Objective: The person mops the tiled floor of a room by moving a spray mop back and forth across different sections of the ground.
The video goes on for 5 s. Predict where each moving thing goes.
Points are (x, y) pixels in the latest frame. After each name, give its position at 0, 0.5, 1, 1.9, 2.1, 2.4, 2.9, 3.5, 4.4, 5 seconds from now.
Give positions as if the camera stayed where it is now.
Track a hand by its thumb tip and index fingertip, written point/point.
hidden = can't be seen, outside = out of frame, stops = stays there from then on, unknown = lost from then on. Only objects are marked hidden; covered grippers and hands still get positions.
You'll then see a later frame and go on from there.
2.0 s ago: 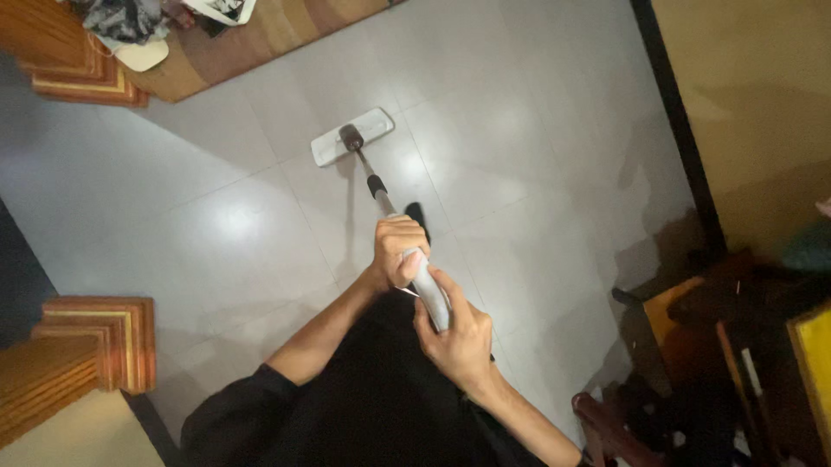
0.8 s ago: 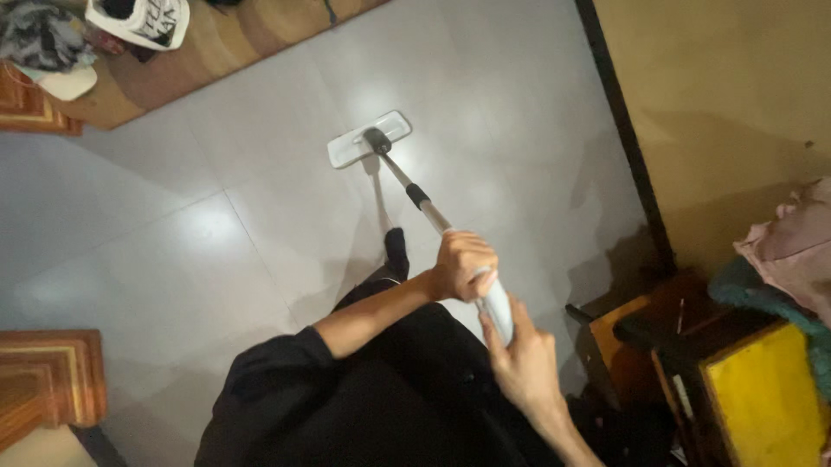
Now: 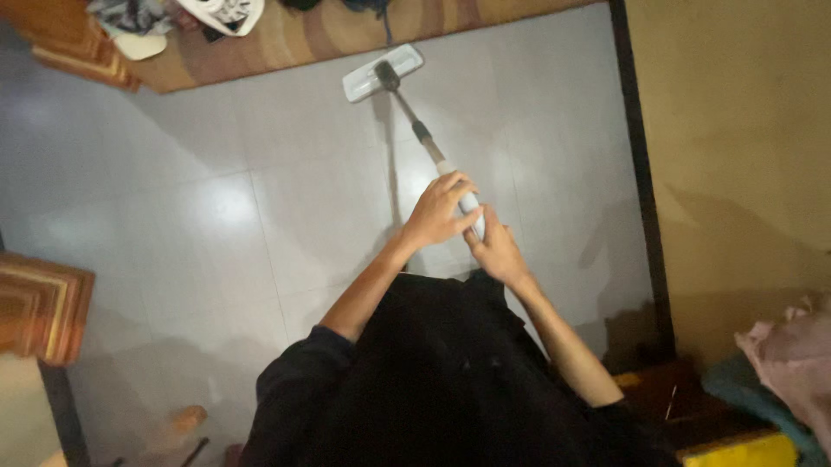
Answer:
white spray mop with metal pole: (422, 132) (462, 183) (516, 248) (523, 120) (513, 156) (501, 153) (502, 132) (479, 159) (448, 206) (468, 210)
left hand: (476, 211)/(473, 194) (539, 241)/(529, 246) (571, 375)/(547, 355) (522, 208)/(528, 179) (510, 246)/(525, 216) (476, 259)/(502, 244) (500, 178)/(514, 137) (443, 265)/(456, 209) (441, 258)/(442, 252) (468, 289)/(469, 281)
right hand: (465, 230)/(474, 212) (533, 292)/(541, 288) (543, 403)/(558, 395) (503, 216)/(524, 188) (492, 246)/(517, 222) (465, 270)/(482, 237) (530, 204)/(528, 165) (450, 228)/(483, 209) (402, 303)/(422, 284) (444, 314)/(454, 322)

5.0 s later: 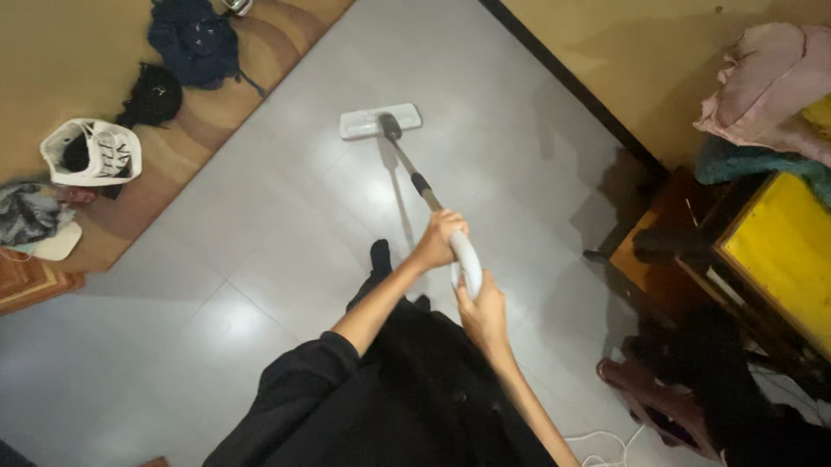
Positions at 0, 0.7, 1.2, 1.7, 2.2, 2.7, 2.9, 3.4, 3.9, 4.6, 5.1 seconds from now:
white spray mop with metal pole: (421, 184) (418, 121) (424, 81) outside outside outside outside outside outside outside outside
left hand: (467, 245)/(462, 238) (465, 179)/(466, 169) (465, 148)/(456, 141) (450, 65)/(477, 33) outside outside (618, 1)/outside outside outside (541, 36)/(531, 31) (589, 6)/(569, 7)
right hand: (460, 277)/(473, 278) (463, 208)/(483, 202) (445, 166)/(460, 152) (458, 53)/(466, 29) outside outside outside outside outside (566, 31)/(560, 5) outside

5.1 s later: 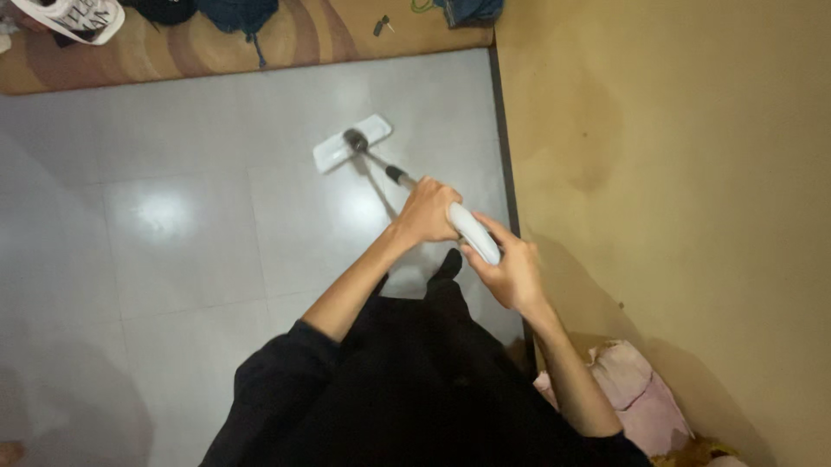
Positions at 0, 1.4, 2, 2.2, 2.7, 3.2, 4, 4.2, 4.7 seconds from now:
white spray mop with metal pole: (395, 174) (299, 183) (235, 129) (210, 113) (157, 117) (144, 183) (52, 264) (46, 234) (6, 163)
left hand: (462, 232)/(445, 218) (380, 229)/(362, 216) (297, 202)/(283, 191) (273, 183)/(254, 174) (228, 191)/(202, 183) (236, 251)/(224, 238) (159, 336)/(142, 324) (154, 303)/(142, 289) (92, 240)/(89, 223)
right hand: (466, 251)/(475, 217) (367, 248)/(383, 217) (277, 222)/(288, 184) (246, 204)/(255, 167) (177, 213)/(187, 167) (186, 273)/(203, 243) (121, 352)/(126, 350) (108, 318)/(118, 315) (55, 254)/(86, 238)

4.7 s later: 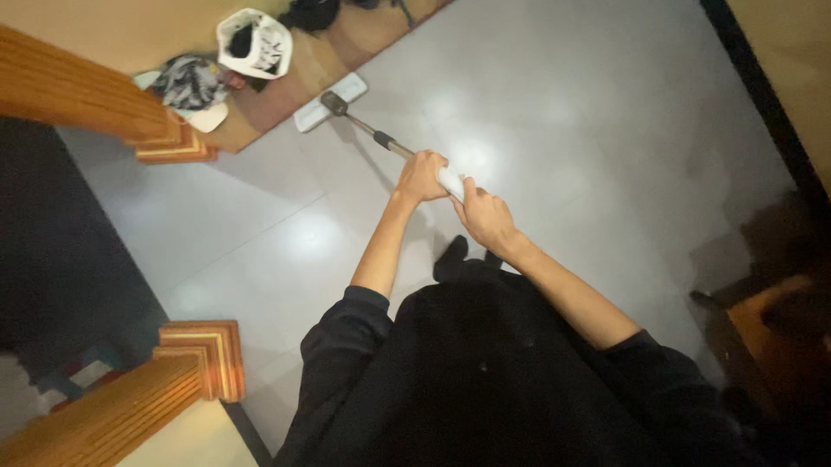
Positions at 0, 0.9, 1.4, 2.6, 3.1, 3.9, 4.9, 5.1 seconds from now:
white spray mop with metal pole: (383, 140) (333, 246) (282, 277) (160, 331) (92, 331) outside outside outside
left hand: (454, 186)/(444, 173) (426, 274)/(404, 277) (357, 318)/(329, 309) (254, 337)/(236, 334) (180, 332)/(164, 337) (67, 341)/(51, 342) (49, 318)/(39, 318) (66, 331)/(55, 329)
right hand: (452, 198)/(466, 178) (415, 300)/(423, 292) (351, 342)/(354, 339) (213, 374)/(218, 349) (141, 368)/(124, 346) (24, 385)/(29, 352) outside (10, 362)/(24, 344)

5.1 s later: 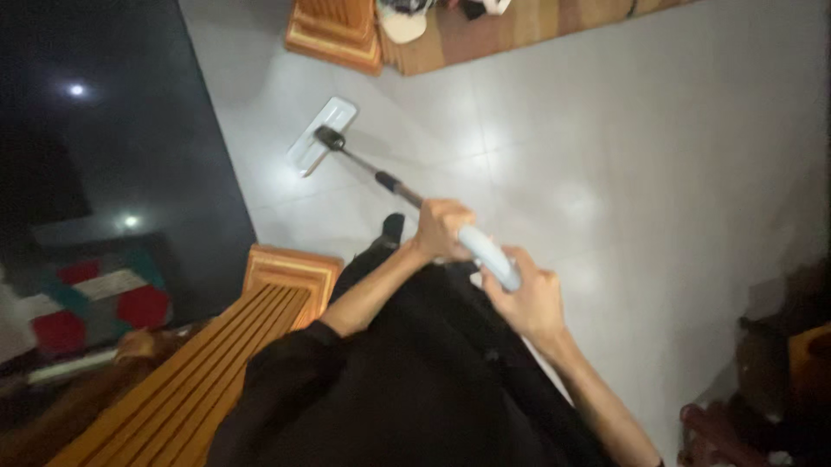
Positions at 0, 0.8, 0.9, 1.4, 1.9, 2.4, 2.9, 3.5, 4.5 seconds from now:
white spray mop with metal pole: (387, 182) (269, 136) (279, 145) (398, 168) (511, 143) (568, 172) (589, 201) (661, 206) (702, 165)
left hand: (488, 241)/(454, 234) (350, 185)/(338, 165) (360, 189)/(346, 180) (492, 234)/(465, 215) (526, 244)/(522, 212) (608, 259)/(581, 234) (613, 289)/(601, 268) (706, 269)/(678, 253) (698, 236)/(698, 220)
right hand: (485, 265)/(501, 247) (360, 207)/(354, 186) (371, 215)/(366, 195) (482, 258)/(502, 253) (517, 256)/(539, 264) (613, 293)/(619, 265) (628, 320)/(632, 305) (733, 307)/(728, 279) (718, 263)/(719, 247)

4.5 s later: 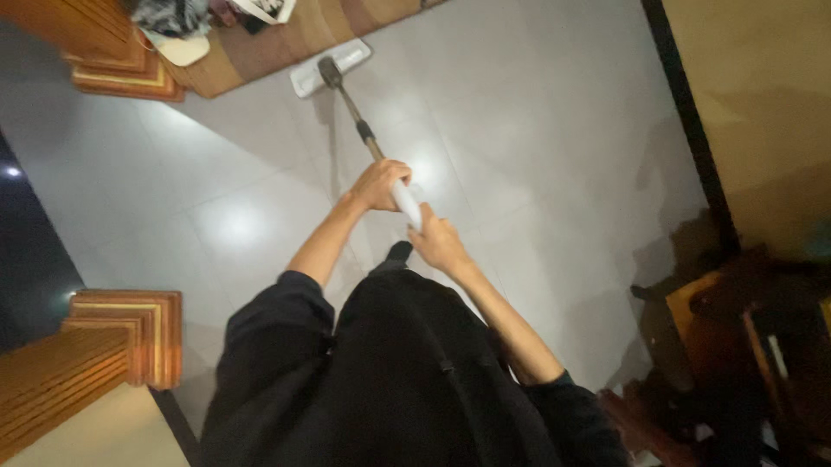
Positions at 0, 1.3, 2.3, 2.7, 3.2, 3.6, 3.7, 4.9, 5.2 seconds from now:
white spray mop with metal pole: (365, 131) (473, 97) (592, 113) (586, 29) (702, 107) (719, 90) (719, 62) outside outside
left hand: (410, 208)/(401, 190) (502, 176)/(497, 156) (605, 195)/(599, 171) (609, 114)/(607, 89) (744, 199)/(734, 175) (735, 176)/(733, 156) (748, 143)/(736, 130) outside outside
right hand: (409, 232)/(417, 215) (508, 190)/(514, 178) (618, 205)/(628, 198) (619, 127)/(619, 136) (782, 197)/(781, 208) (756, 177)/(758, 187) (741, 147)/(747, 157) outside outside

